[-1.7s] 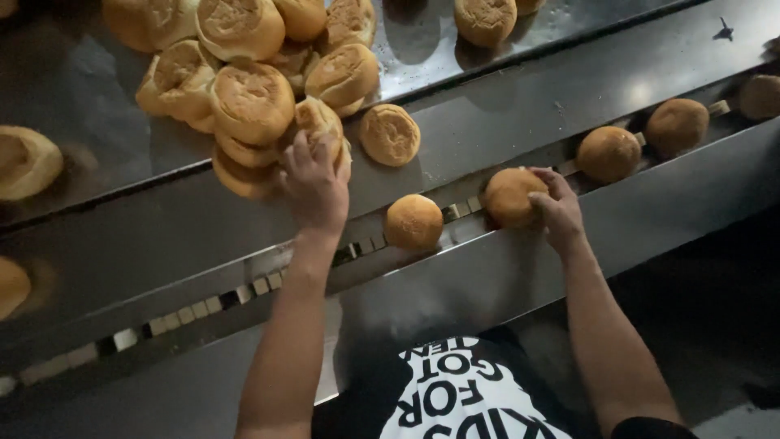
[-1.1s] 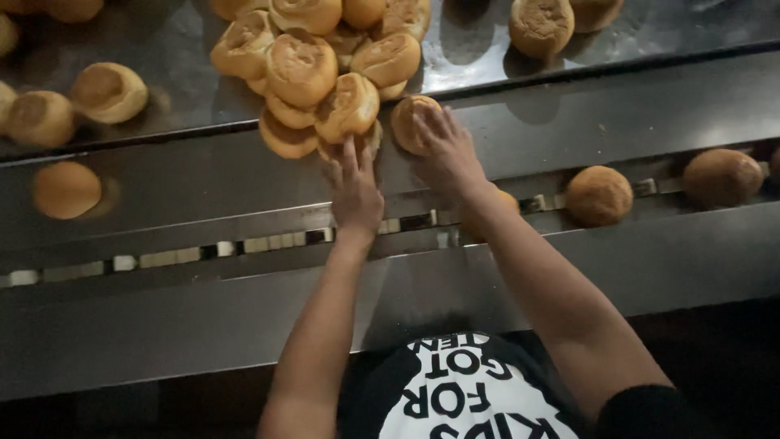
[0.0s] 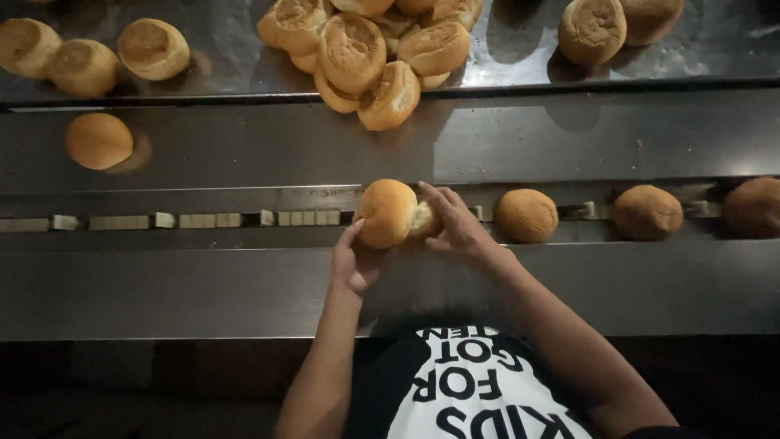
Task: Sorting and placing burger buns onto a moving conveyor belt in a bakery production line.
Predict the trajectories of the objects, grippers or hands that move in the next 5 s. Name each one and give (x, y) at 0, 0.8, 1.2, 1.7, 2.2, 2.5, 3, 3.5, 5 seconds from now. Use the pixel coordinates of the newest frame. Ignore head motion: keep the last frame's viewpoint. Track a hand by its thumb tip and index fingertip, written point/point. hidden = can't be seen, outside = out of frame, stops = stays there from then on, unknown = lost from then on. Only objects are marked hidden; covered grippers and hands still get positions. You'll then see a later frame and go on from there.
golden burger bun: (420, 217) (489, 208) (514, 197) (594, 164) (594, 164) (594, 164) (594, 164) hidden hidden
golden burger bun: (385, 213) (400, 207) (577, 197) (577, 197) (577, 197) (577, 197) (577, 197) (577, 197) hidden
golden burger bun: (389, 95) (389, 95) (394, 102) (318, 152) (362, 216) (420, 215) (432, 221) (432, 221) hidden
golden burger bun: (433, 49) (433, 49) (421, 59) (472, 102) (460, 207) (568, 192) (568, 192) (568, 192) hidden
golden burger bun: hidden hidden hidden (445, 120) (445, 120) (445, 120) (425, 168) (395, 217) (395, 217)
golden burger bun: (335, 93) (335, 93) (335, 93) (335, 93) (335, 93) (335, 93) (336, 100) (316, 145) (648, 181)
golden burger bun: hidden hidden hidden (426, 85) (426, 85) (426, 85) (426, 85) (426, 85) (423, 211)
left hand: (361, 220)/(371, 220) (386, 196)/(372, 172) (402, 132)/(385, 108) (305, 160)/(313, 157) (356, 212)/(346, 214) (395, 212)/(397, 206) (354, 151)/(333, 103) (325, 173)/(332, 177) (351, 161)/(339, 146)
right hand: (426, 249)/(421, 187) (509, 198)/(530, 191) (434, 95)/(429, 40) (493, 98)/(482, 109) (471, 204)/(482, 196) (475, 184)/(486, 153) (421, 164)/(423, 170) (420, 181)/(426, 146) (482, 220)/(465, 191)

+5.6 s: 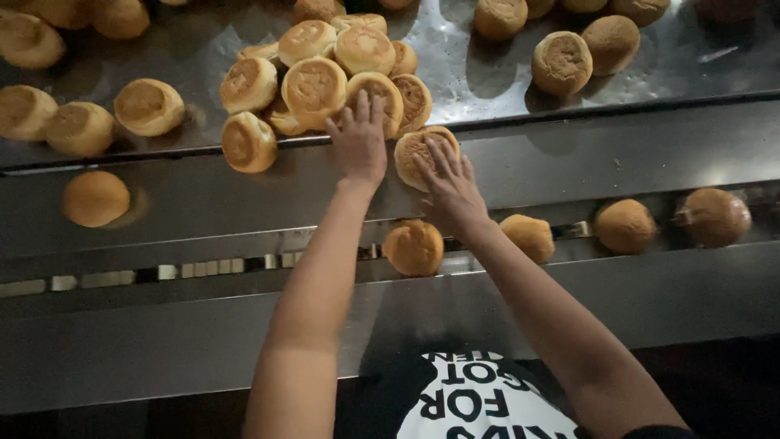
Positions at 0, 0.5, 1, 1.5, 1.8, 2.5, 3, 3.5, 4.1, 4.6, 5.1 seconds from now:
golden burger bun: (427, 157) (405, 196) (429, 242) (459, 236) (563, 202) (563, 202) (563, 202) (563, 202) (563, 202) hidden hidden
golden burger bun: (374, 104) (339, 188) (326, 252) (378, 241) (435, 238) (512, 203) (512, 203) (512, 203) (512, 203) hidden hidden
golden burger bun: (412, 102) (412, 102) (412, 102) (412, 102) (412, 102) (390, 151) (450, 207) (496, 237) (557, 216) stops
golden burger bun: (314, 90) (314, 90) (314, 90) (314, 90) (314, 90) (314, 97) (333, 201) (365, 243) (483, 215) stops
golden burger bun: hidden hidden hidden hidden hidden hidden (325, 125) (325, 125) (325, 125) (325, 125) (374, 155)
golden burger bun: hidden hidden hidden hidden hidden hidden (384, 118) (384, 118) (384, 118) (368, 128) (430, 178)
golden burger bun: hidden hidden hidden hidden hidden (414, 88) (414, 88) (414, 88) (414, 88) (414, 88) (458, 153)
left hand: (380, 138)/(377, 97) (333, 189)/(327, 198) (310, 249)/(306, 253) (361, 242)/(353, 236) (409, 245)/(407, 235) (334, 132)/(307, 90) (331, 209)/(330, 202) (356, 245)/(341, 236) (450, 248)/(436, 236) (356, 187)/(334, 154) (371, 166)/(360, 151)
right hand: (424, 201)/(417, 157) (413, 177)/(412, 185) (436, 217)/(447, 230) (490, 218)/(496, 221) (473, 191)/(473, 176) (400, 155)/(398, 146) (469, 193)/(459, 195) (511, 217)/(514, 216) (475, 173)/(477, 151) (381, 153)/(372, 108) (445, 171)/(437, 174)

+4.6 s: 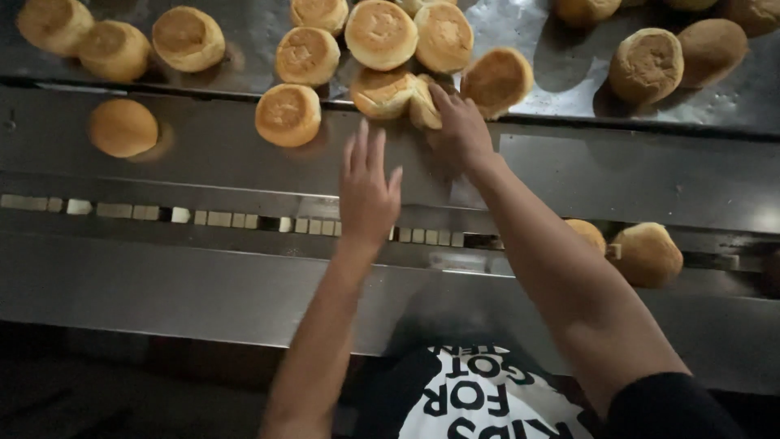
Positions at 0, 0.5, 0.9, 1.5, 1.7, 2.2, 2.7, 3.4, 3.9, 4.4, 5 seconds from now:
golden burger bun: (381, 93) (424, 133) (470, 241) (653, 250) (653, 250) (653, 250) (653, 250) (653, 250) (653, 250) hidden hidden
golden burger bun: (424, 102) (485, 173) (620, 214) (681, 246) (667, 256) (735, 249) (735, 249) hidden hidden hidden hidden
golden burger bun: (496, 82) (545, 160) (582, 252) (473, 244) (476, 242) (512, 234) stops
golden burger bun: (444, 37) (444, 37) (444, 37) (444, 37) (444, 37) (444, 37) (449, 42) (518, 200) (576, 255) (605, 260) (666, 238)
golden burger bun: (380, 34) (380, 34) (380, 34) (380, 34) (380, 34) (380, 34) (380, 34) (409, 138) (460, 193) (504, 241) (504, 241)
golden burger bun: hidden hidden hidden hidden hidden outside outside (496, 146) (528, 206) (406, 209) (395, 227)
left hand: (401, 166)/(384, 126) (415, 143)/(406, 124) (466, 235)/(445, 195) (432, 253)/(413, 198) (442, 254)/(428, 191) (454, 219)/(445, 187) (399, 175)/(378, 132) (426, 149)/(408, 129) (506, 247)/(539, 199) (397, 233)/(400, 204) (393, 215)/(388, 206)
right hand: (430, 132)/(431, 80) (499, 166)/(486, 166) (582, 187)/(560, 185) (692, 248)/(679, 249) (683, 241)/(689, 244) (573, 149)/(592, 125) (418, 82)/(413, 45) (534, 205)/(522, 179) (574, 246)/(556, 217) (591, 250)/(574, 216) (461, 132)/(486, 85)

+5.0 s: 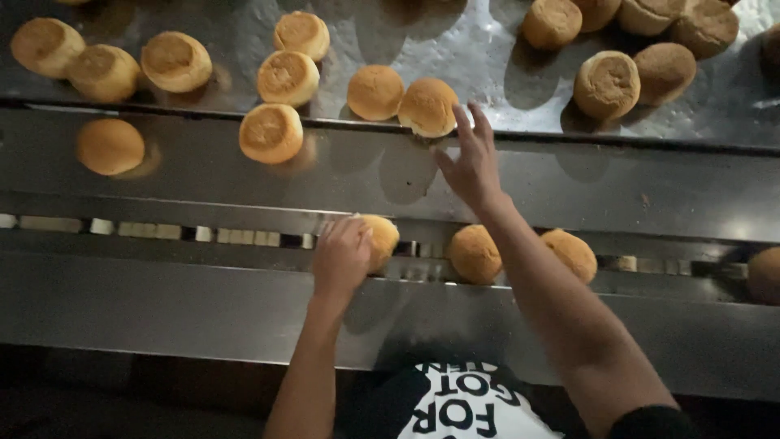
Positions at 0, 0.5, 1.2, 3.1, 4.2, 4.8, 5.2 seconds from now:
golden burger bun: (373, 241) (421, 251) (421, 251) hidden hidden hidden hidden
golden burger bun: (374, 93) (379, 225) (340, 237) hidden hidden hidden hidden
golden burger bun: (428, 107) (424, 207) (477, 215) hidden hidden hidden hidden
golden burger bun: (271, 133) (271, 133) (271, 133) (271, 133) (271, 133) (271, 133) (448, 252)
golden burger bun: hidden hidden hidden (406, 11) (411, 157) stops
golden burger bun: hidden hidden hidden outside (368, 115) stops
golden burger bun: hidden hidden hidden outside (319, 107) stops
left hand: (371, 230)/(366, 222) (383, 146)/(383, 116) (347, 258)/(345, 215) outside (495, 280)/(504, 231) (467, 267)/(468, 238) (440, 270)/(436, 236)
right hand: (434, 151)/(455, 107) (444, 222)/(427, 182) (488, 244)/(491, 198) outside (535, 234)/(563, 213) (530, 274)/(567, 236) (448, 294)/(445, 250)

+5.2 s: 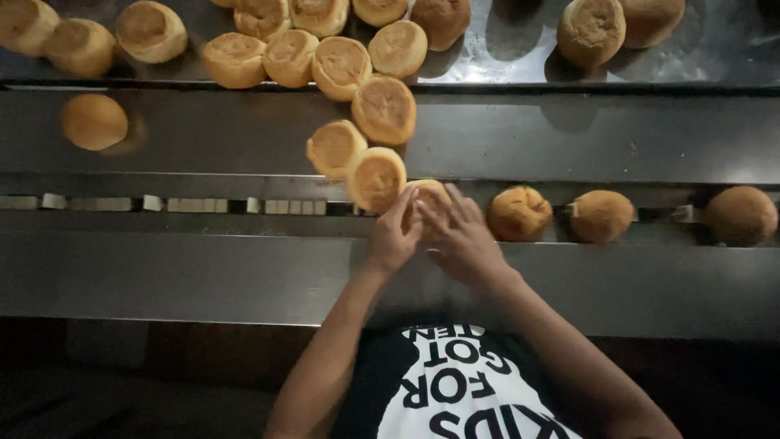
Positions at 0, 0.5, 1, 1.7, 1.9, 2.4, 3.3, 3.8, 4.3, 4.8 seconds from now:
golden burger bun: (427, 202) (455, 207) (597, 197) (597, 197) (597, 197) (597, 197) hidden hidden hidden hidden
golden burger bun: (377, 179) (386, 157) (447, 211) (510, 210) (530, 202) (530, 202) (530, 202) hidden hidden hidden
golden burger bun: (336, 149) (337, 147) (398, 199) (380, 207) (394, 204) (373, 176) (373, 176) (373, 176) hidden hidden
golden burger bun: (384, 110) (384, 110) (384, 110) (384, 110) (384, 110) (364, 140) (521, 158) stops
golden burger bun: (341, 68) (341, 68) (341, 68) (341, 68) (341, 68) (338, 92) (400, 128) stops
golden burger bun: (291, 57) (291, 57) (291, 57) (291, 57) (291, 57) (291, 57) (291, 57) (289, 103) (378, 202) (425, 216)
golden burger bun: (235, 60) (235, 60) (235, 60) (235, 60) (235, 60) (235, 60) (235, 60) (238, 107) (259, 127) (311, 199)
left hand: (421, 222)/(415, 188) (382, 182)/(381, 153) (386, 203)/(397, 201) (368, 203)/(350, 198) (386, 206)/(378, 194) (337, 117)/(353, 88) (323, 205)/(317, 188) (273, 155)/(248, 95) (259, 127)/(267, 137) (324, 198)/(321, 192)
right hand: (430, 246)/(423, 200) (481, 208)/(478, 182) (447, 235)/(467, 185) (452, 215)/(454, 187) (410, 172)/(407, 129) (378, 162)/(378, 139) (340, 149)/(342, 117) (300, 135)/(295, 92) (378, 180)/(390, 198) (414, 191)/(426, 195)

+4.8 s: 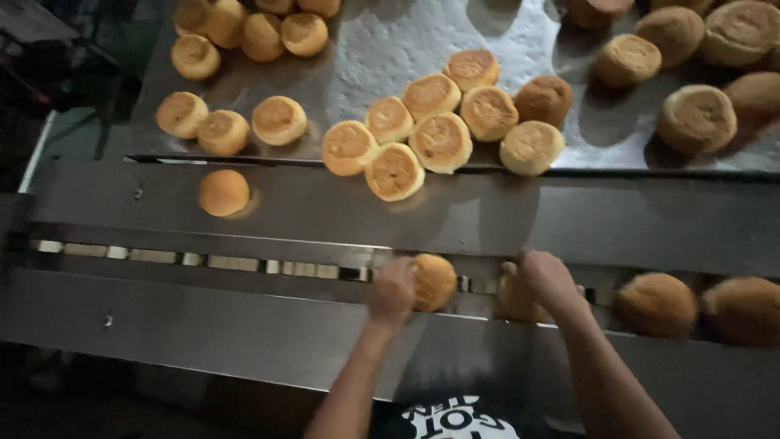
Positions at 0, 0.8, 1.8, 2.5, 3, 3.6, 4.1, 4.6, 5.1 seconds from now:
golden burger bun: (524, 295) (618, 298) (618, 298) hidden hidden hidden hidden hidden hidden
golden burger bun: (430, 282) (754, 339) (754, 339) (754, 339) (754, 339) hidden hidden hidden hidden
golden burger bun: (394, 172) (379, 191) (649, 334) (649, 334) (649, 334) (649, 334) (649, 334) hidden hidden
golden burger bun: (440, 141) (427, 207) (387, 302) (356, 278) (342, 276) (396, 281) (450, 286) stops
golden burger bun: (349, 148) (349, 148) (383, 263) (389, 260) (389, 260) (415, 275) (348, 224) stops
golden burger bun: (389, 119) (389, 119) (389, 119) (389, 119) (389, 119) (387, 216) (393, 199) stops
golden burger bun: (431, 96) (431, 96) (431, 96) (431, 96) (495, 202) (538, 201) (497, 247) (637, 300) (706, 308)
golden burger bun: (470, 69) (470, 69) (470, 69) (470, 69) (470, 69) (508, 248) (429, 232) (407, 269) (475, 286)
golden burger bun: (489, 112) (489, 112) (532, 227) (494, 292) (575, 328) (575, 328) (575, 328) (575, 328) hidden
pale burger bun: (531, 148) (531, 148) (531, 148) (531, 148) (531, 148) (531, 148) (531, 148) (531, 148) (619, 205)
left hand: (415, 267)/(411, 261) (391, 214)/(401, 189) (394, 296)/(393, 287) (341, 262)/(342, 261) (331, 264)/(318, 258) (397, 235)/(389, 219) (425, 242)/(420, 236) (402, 274)/(399, 259) (424, 276)/(414, 253)
right hand: (509, 268)/(519, 271) (434, 208)/(437, 202) (514, 242)/(537, 202) (506, 268)/(524, 271) (483, 227)/(477, 194) (556, 195)/(555, 178) (504, 253)/(499, 233) (678, 291)/(679, 291) (597, 217)/(636, 177)

